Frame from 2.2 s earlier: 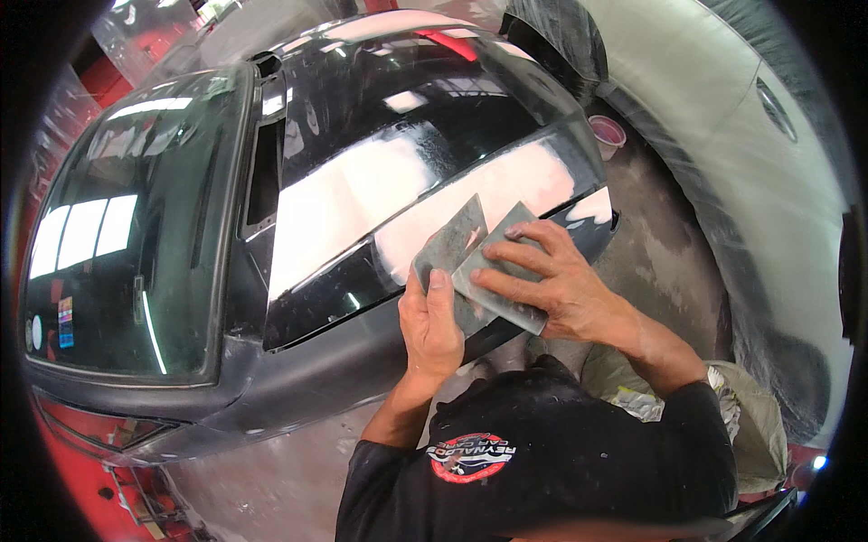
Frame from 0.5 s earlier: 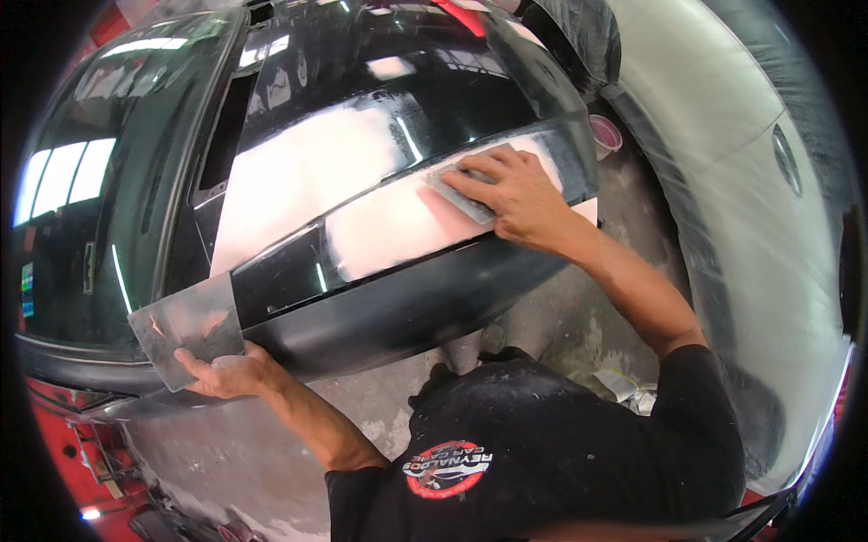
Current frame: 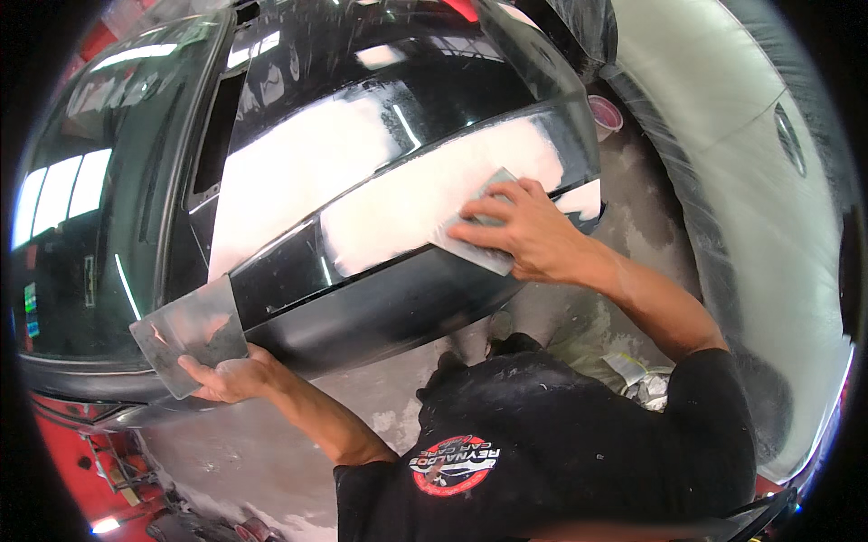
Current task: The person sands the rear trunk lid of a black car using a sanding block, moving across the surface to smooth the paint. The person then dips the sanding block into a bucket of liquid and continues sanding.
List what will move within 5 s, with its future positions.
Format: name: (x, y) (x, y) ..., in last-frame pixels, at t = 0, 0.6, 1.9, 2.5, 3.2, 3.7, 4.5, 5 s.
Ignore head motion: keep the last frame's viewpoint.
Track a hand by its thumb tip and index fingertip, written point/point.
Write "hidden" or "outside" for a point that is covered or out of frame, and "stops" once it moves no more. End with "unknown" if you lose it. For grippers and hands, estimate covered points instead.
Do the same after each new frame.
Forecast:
small metal putty spreader: (483, 224) (478, 161) (499, 202) (530, 152) (547, 162) (533, 157) (536, 138) (563, 178)
left hand: (180, 355)/(175, 356) (176, 356)/(177, 354) (175, 355)/(171, 357) (196, 334)/(171, 358) (206, 336)/(177, 356) (184, 347)/(168, 367) (189, 339)/(173, 353) (192, 339)/(176, 356)
right hand: (507, 249)/(454, 231) (511, 174)/(467, 147) (519, 232)/(474, 209) (557, 171)/(516, 138) (572, 184)/(530, 151) (568, 170)/(520, 149) (557, 159)/(520, 130) (587, 193)/(547, 162)

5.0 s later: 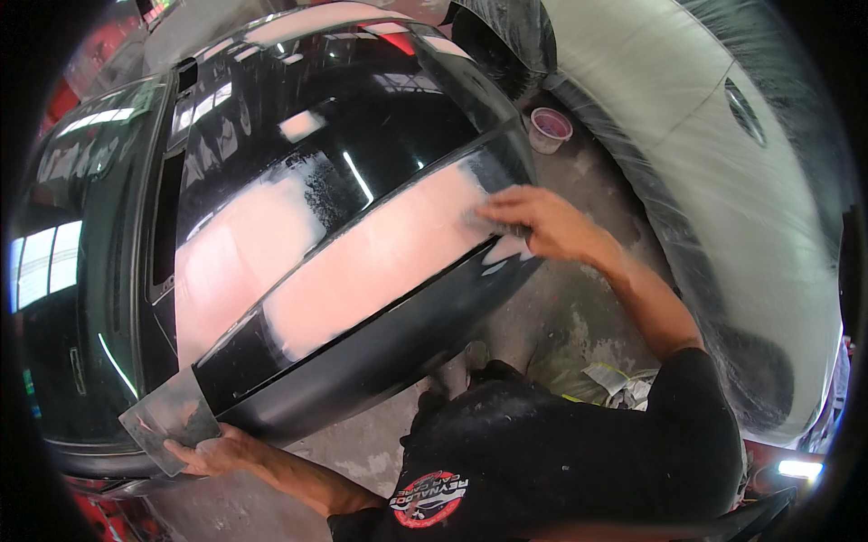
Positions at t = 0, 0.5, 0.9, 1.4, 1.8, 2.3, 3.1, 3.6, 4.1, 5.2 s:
large metal putty spreader: (171, 419) (169, 420) (165, 414) (169, 414) (170, 418) (168, 416) (261, 407) (286, 389) (260, 384) (451, 305)
small metal putty spreader: (496, 221) (466, 192) (515, 244) (515, 184) (436, 200) (506, 254) (451, 188) (431, 228) (529, 236) (563, 266)
left hand: (177, 419)/(166, 435) (179, 420)/(164, 442) (174, 412)/(156, 434) (170, 423)/(162, 431) (170, 435)/(169, 437) (167, 434)/(166, 433) (231, 428)/(226, 383) (253, 400)/(255, 368) (235, 391)/(234, 355) (431, 312)/(424, 294)
right hand: (525, 230)/(478, 208) (500, 201)/(453, 187) (518, 271)/(496, 245) (517, 228)/(498, 173) (463, 208)/(420, 195) (537, 272)/(493, 250) (466, 217)/(431, 195) (451, 247)/(412, 233) (542, 272)/(517, 235) (581, 285)/(573, 256)

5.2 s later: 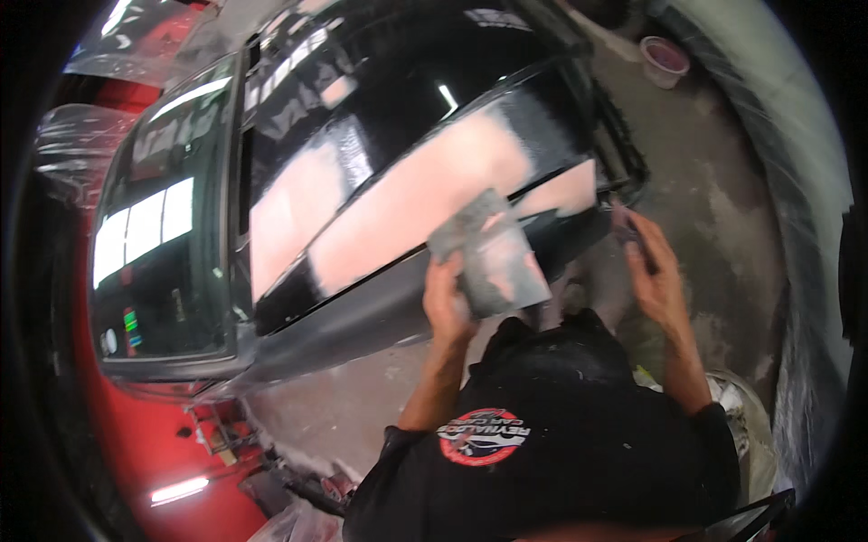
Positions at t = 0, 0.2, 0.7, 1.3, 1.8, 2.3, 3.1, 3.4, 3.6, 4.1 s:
large metal putty spreader: (488, 253) (494, 252) (447, 233) (438, 259) (370, 315) (245, 359) (550, 280) (651, 219) (668, 180) (675, 80)
small metal putty spreader: (624, 226) (567, 234) (585, 245) (631, 127) (454, 294) (516, 280) (694, 252) (754, 204) (736, 216) (785, 148)
left hand: (460, 259)/(464, 238) (443, 265)/(465, 235) (451, 258)/(411, 213) (420, 261)/(412, 228) (369, 326)/(349, 289) (248, 369)/(240, 361) (542, 291)/(543, 268) (646, 232)/(639, 203) (667, 194)/(662, 171) (677, 83)/(669, 81)
right hand: (645, 254)/(637, 217) (587, 274)/(556, 237) (604, 283)/(578, 247) (639, 192)/(640, 135) (472, 333)/(424, 320) (528, 308)/(502, 271) (695, 283)/(699, 244) (753, 240)/(754, 199) (743, 245)/(743, 206) (786, 153)/(783, 137)

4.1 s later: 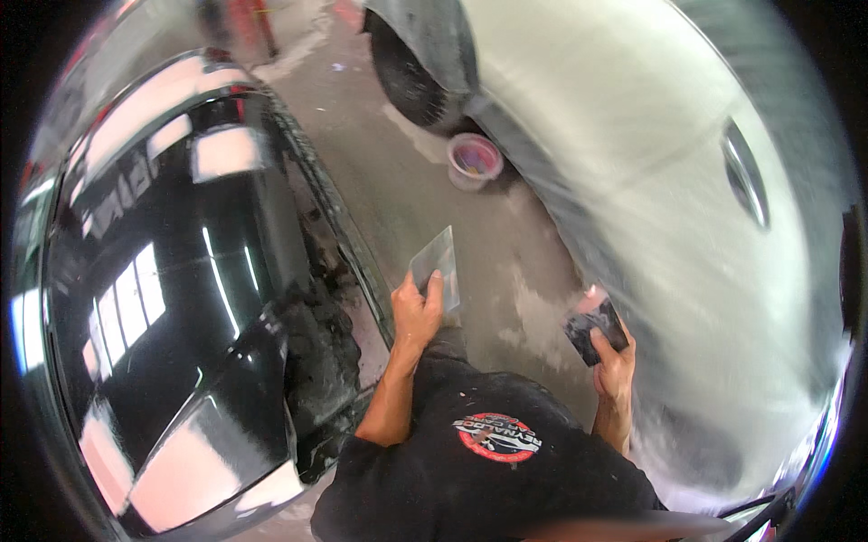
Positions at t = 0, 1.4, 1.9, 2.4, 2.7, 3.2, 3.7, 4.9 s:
large metal putty spreader: (435, 267) (271, 28) (201, 97) (223, 116) (226, 109) (222, 107) (224, 116) (221, 108)
small metal putty spreader: (594, 327) (297, 16) (235, 24) (150, 96) (145, 84) (146, 90) (180, 88) (145, 101)
left hand: (435, 275)/(428, 267) (272, 26)/(255, 31) (197, 90)/(176, 117) (215, 120)/(202, 140) (220, 114)/(210, 133) (218, 112)/(206, 126) (217, 121)/(205, 141) (218, 112)/(206, 129)
right hand: (594, 335)/(595, 308) (317, 22)/(290, 18) (242, 28)/(225, 29) (161, 77)/(147, 97) (156, 70)/(143, 90) (157, 76)/(143, 96) (181, 86)/(165, 97) (161, 88)/(143, 102)

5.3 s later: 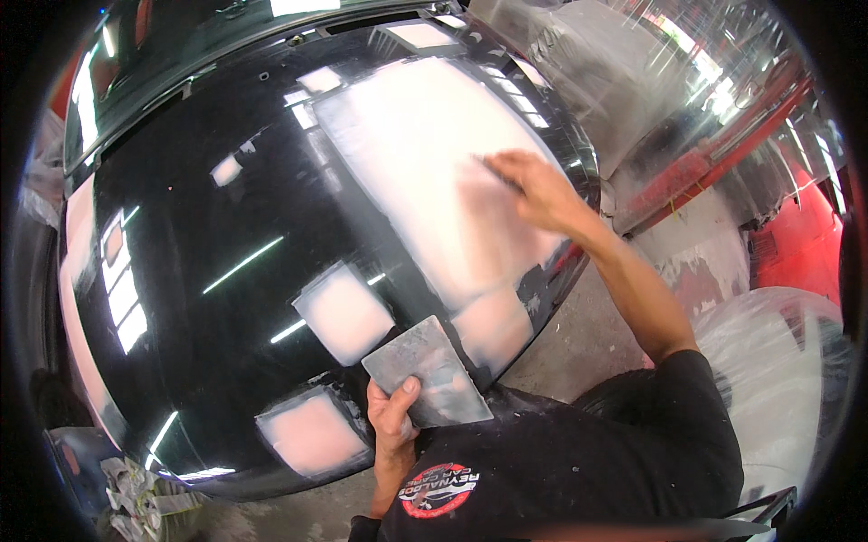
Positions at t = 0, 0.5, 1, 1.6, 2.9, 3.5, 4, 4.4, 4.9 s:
large metal putty spreader: (426, 374) (425, 374) (421, 372) (416, 376) (409, 379) (405, 382) (403, 376) (402, 382) (400, 375)
small metal putty spreader: (498, 172) (464, 269) (455, 167) (451, 155) (522, 223) (491, 285) (448, 144) (499, 309) (476, 129)
left hand: (411, 383)/(406, 347) (409, 384)/(404, 349) (405, 381)/(397, 345) (399, 384)/(388, 347) (391, 384)/(376, 348) (385, 387)/(372, 350) (384, 381)/(370, 346) stops
right hand: (515, 198)/(485, 167) (492, 278)/(459, 243) (473, 195)/(454, 161) (476, 183)/(452, 153) (540, 252)/(517, 210) (484, 299)/(473, 270) (465, 169)/(453, 147) (501, 321)/(485, 301) (501, 144)/(478, 125)

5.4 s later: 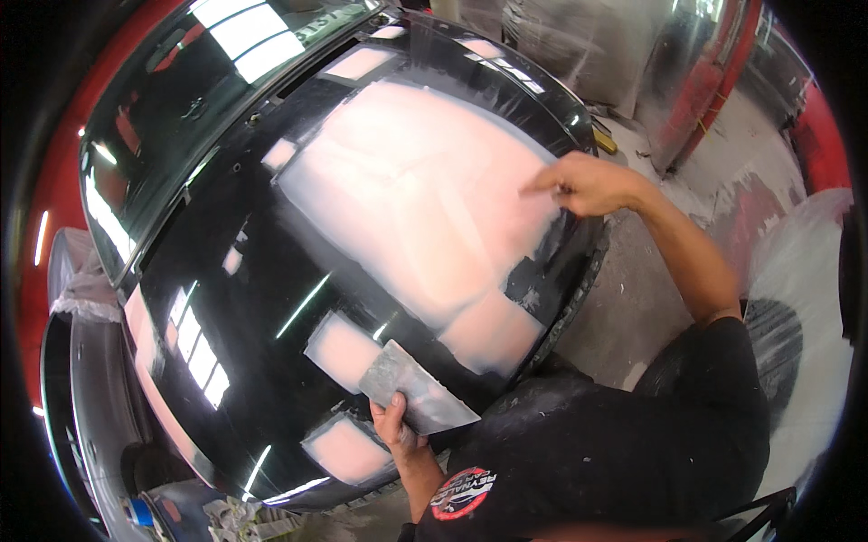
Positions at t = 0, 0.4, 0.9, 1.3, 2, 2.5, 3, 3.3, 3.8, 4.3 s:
large metal putty spreader: (414, 390) (434, 393) (433, 306) (480, 252) (474, 379) (477, 394) (471, 368) (472, 371) (473, 378) (473, 365)
small metal putty spreader: (542, 188) (453, 169) (549, 275) (534, 160) (458, 160) (442, 133) (513, 192) (465, 129) (464, 122) (529, 185)
left hand: (395, 399)/(383, 370) (414, 407)/(388, 385) (431, 320)/(404, 307) (475, 264)/(443, 246) (465, 396)/(434, 395) (473, 411)/(444, 408) (464, 386)/(439, 382) (463, 388)/(438, 385) (465, 394)/(438, 393) (466, 382)/(437, 379)
right hand: (556, 206)/(522, 197) (470, 170)/(440, 159) (557, 269)/(548, 285) (549, 195)/(527, 186) (483, 152)/(448, 151) (470, 135)/(435, 131) (534, 173)/(494, 186) (495, 131)/(455, 126) (492, 129)/(456, 124) (542, 166)/(504, 176)

